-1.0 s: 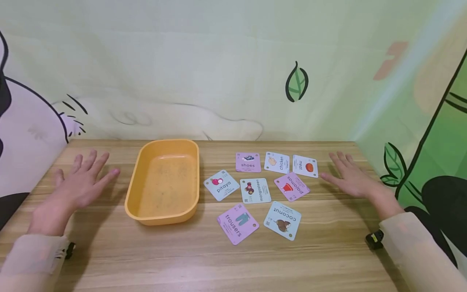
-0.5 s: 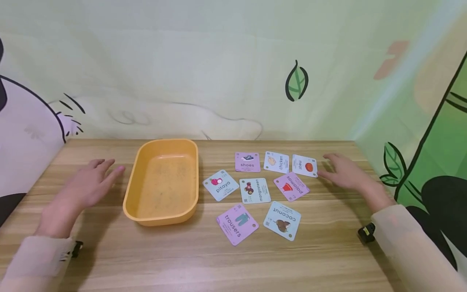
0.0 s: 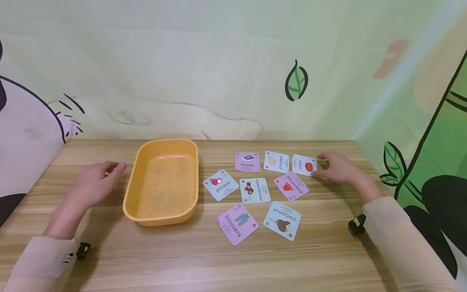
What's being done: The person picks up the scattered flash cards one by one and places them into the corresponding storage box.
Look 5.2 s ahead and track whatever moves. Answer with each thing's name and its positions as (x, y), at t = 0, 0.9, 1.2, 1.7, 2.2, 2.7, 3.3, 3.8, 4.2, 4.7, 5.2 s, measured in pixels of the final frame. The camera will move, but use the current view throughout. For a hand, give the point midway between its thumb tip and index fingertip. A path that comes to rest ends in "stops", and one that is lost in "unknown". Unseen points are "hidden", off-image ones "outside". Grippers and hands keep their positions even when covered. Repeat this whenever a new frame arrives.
light blue meat flash card: (305, 165) (305, 165) (305, 166) (305, 163) (305, 163) (310, 157) (294, 152) (273, 156) (256, 161) (236, 166) (216, 174)
left hand: (130, 162) (141, 170) stops
right hand: (305, 164) (300, 164) (300, 165) (301, 162) (305, 157) (310, 151) (296, 145) (277, 149) (262, 152) (243, 156) (225, 162)

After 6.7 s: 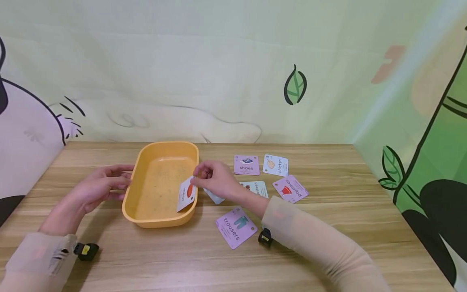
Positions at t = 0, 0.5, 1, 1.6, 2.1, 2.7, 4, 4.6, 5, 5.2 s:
light blue meat flash card: (187, 194) (176, 199) stops
purple pajamas flash card: (290, 190) (290, 190) (290, 190) (290, 190) (290, 190) (291, 189) (293, 189) (290, 189) (285, 181) (281, 179)
right hand: (193, 177) (193, 175) (209, 172) (236, 176) (261, 181) (281, 179) (287, 176) (286, 173) (284, 167) (280, 165)

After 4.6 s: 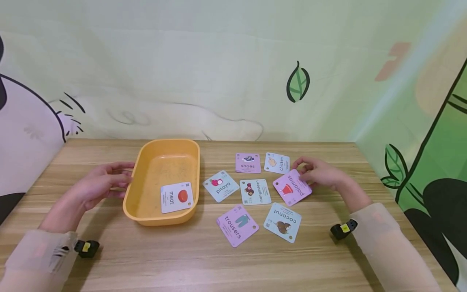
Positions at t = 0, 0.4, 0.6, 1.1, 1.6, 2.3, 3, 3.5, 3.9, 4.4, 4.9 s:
purple pajamas flash card: (292, 187) (287, 180) (283, 177) (266, 177) (249, 176) (219, 182) (195, 185) (184, 189) (177, 199) (171, 199) (171, 199)
right hand: (288, 171) (286, 165) (282, 163) (268, 164) (254, 164) (228, 169) (207, 171) (196, 174) (196, 177) (200, 176) (218, 177)

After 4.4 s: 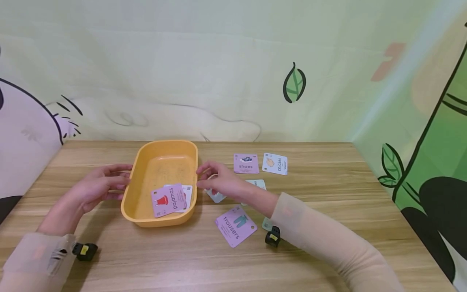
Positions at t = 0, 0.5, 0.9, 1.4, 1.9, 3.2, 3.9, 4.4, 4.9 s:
right hand: (198, 177) (216, 177) (231, 174) (254, 165) (266, 163) (275, 162) (276, 160) stops

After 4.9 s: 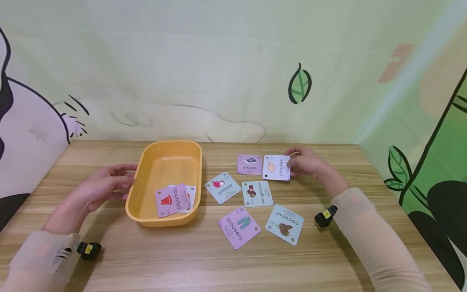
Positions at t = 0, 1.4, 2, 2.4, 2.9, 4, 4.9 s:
light blue chicken flash card: (277, 167) (246, 167) (222, 174) (203, 180) (191, 183) (180, 197) (180, 197)
right hand: (278, 159) (253, 159) (231, 166) (214, 170) (204, 173) (199, 175) (234, 185)

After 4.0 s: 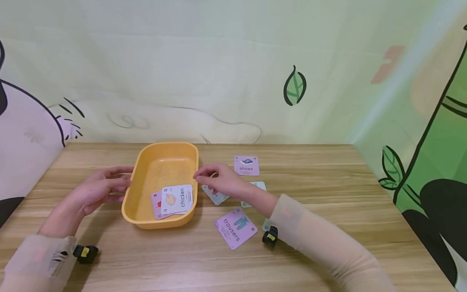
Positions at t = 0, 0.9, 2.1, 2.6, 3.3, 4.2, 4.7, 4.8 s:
light blue coconut flash card: (270, 225) (270, 225) (281, 224) (282, 223) (283, 221) (282, 220) stops
right hand: (196, 176) (231, 186) (272, 207) (273, 211) (276, 210) (275, 208) stops

